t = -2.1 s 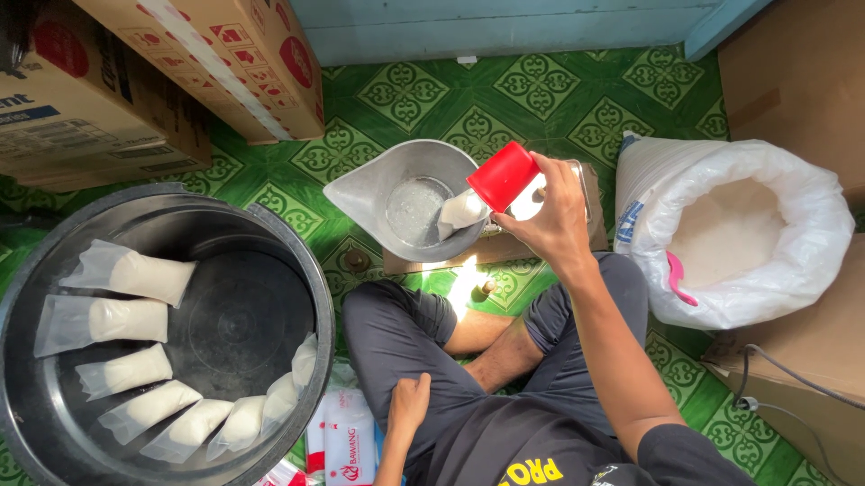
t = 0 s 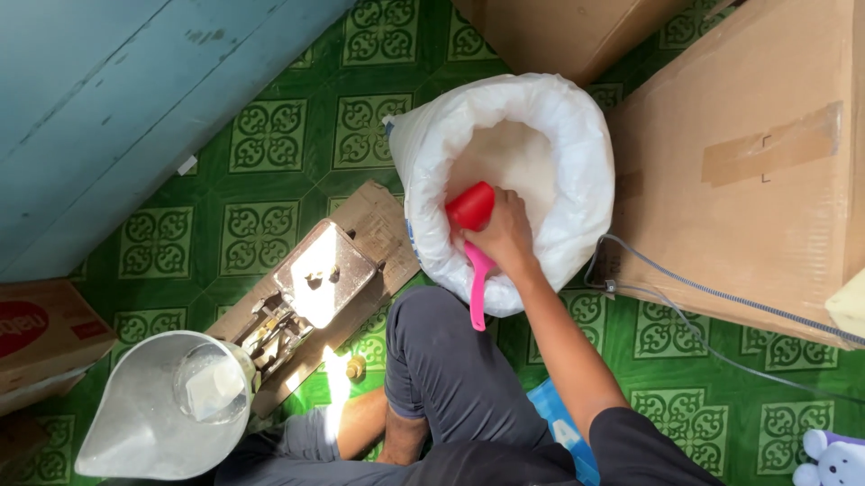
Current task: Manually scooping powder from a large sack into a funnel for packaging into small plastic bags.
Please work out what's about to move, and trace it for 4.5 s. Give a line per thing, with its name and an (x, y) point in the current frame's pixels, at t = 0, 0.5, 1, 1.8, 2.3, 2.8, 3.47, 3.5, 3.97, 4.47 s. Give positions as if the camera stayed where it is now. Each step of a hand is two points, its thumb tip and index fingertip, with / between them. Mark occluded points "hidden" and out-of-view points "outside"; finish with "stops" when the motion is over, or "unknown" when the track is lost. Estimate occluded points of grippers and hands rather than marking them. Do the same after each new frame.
red plastic cup: (470, 207) (501, 197) (395, 254) (155, 423) (147, 431) (141, 440) (130, 452) (129, 451) (124, 456) (143, 430)
right hand: (463, 235)/(486, 196) (487, 227)/(536, 188) (402, 286)/(425, 233) (177, 455)/(174, 384) (177, 461)/(149, 401) (177, 465)/(135, 414) (169, 471)/(118, 428) (169, 471)/(119, 428) (169, 471)/(111, 435) (176, 458)/(146, 398)

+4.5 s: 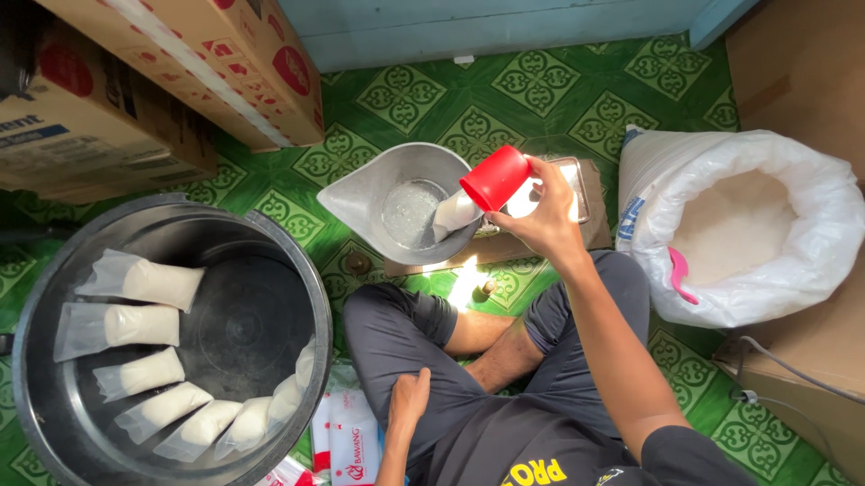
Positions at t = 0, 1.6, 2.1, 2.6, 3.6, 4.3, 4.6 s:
red plastic cup: (495, 178) (753, 229) (817, 229) (743, 206) (492, 176) (479, 179) (475, 179)
right hand: (491, 215)/(522, 159) (727, 237)/(768, 236) (804, 240)/(842, 248) (739, 228)/(775, 211) (486, 214)/(520, 156) (475, 218)/(503, 158) (473, 218)/(501, 157)

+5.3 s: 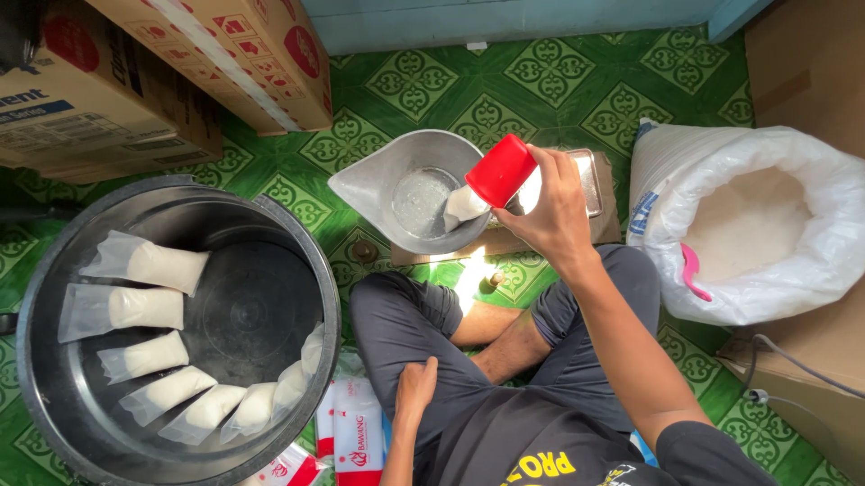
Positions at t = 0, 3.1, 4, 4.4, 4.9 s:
red plastic cup: (501, 170) (804, 215) (545, 165) (523, 164) (513, 161)
left hand: (432, 361)/(428, 386) (406, 345)/(408, 364) (427, 355)/(422, 375) stops
right hand: (500, 207)/(529, 148) (799, 236)/(830, 224) (542, 200)/(579, 150) (516, 202)/(554, 145) (506, 200)/(542, 143)

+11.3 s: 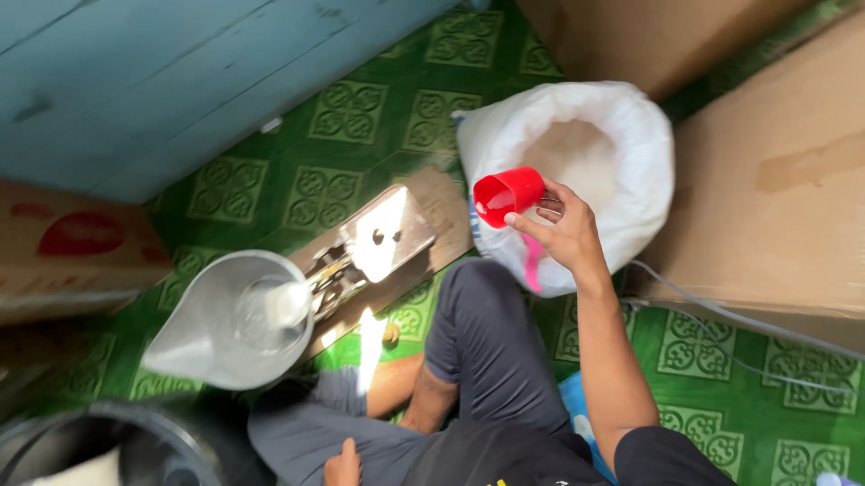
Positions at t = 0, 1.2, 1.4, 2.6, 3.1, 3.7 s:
red plastic cup: (508, 194) (249, 297) (245, 300) (236, 305) (237, 306) (273, 288)
left hand: (350, 443)/(362, 469) (351, 460)/(363, 476) stops
right hand: (514, 223)/(538, 183) (268, 331)/(260, 272) (266, 331)/(252, 273) (260, 334)/(239, 279) (265, 334)/(239, 279) (286, 317)/(293, 258)

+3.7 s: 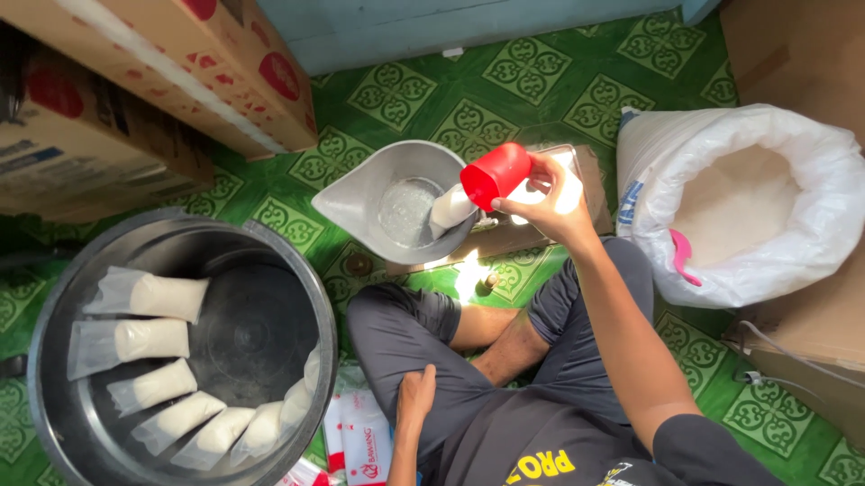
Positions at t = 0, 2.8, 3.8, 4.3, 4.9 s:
red plastic cup: (496, 175) (708, 179) (487, 171) stops
left hand: (429, 369)/(429, 393) (411, 358)/(414, 381) unknown
right hand: (498, 205)/(524, 158) (709, 202)/(732, 182) (483, 209)/(519, 151) (475, 212)/(509, 153) (479, 211)/(509, 150)

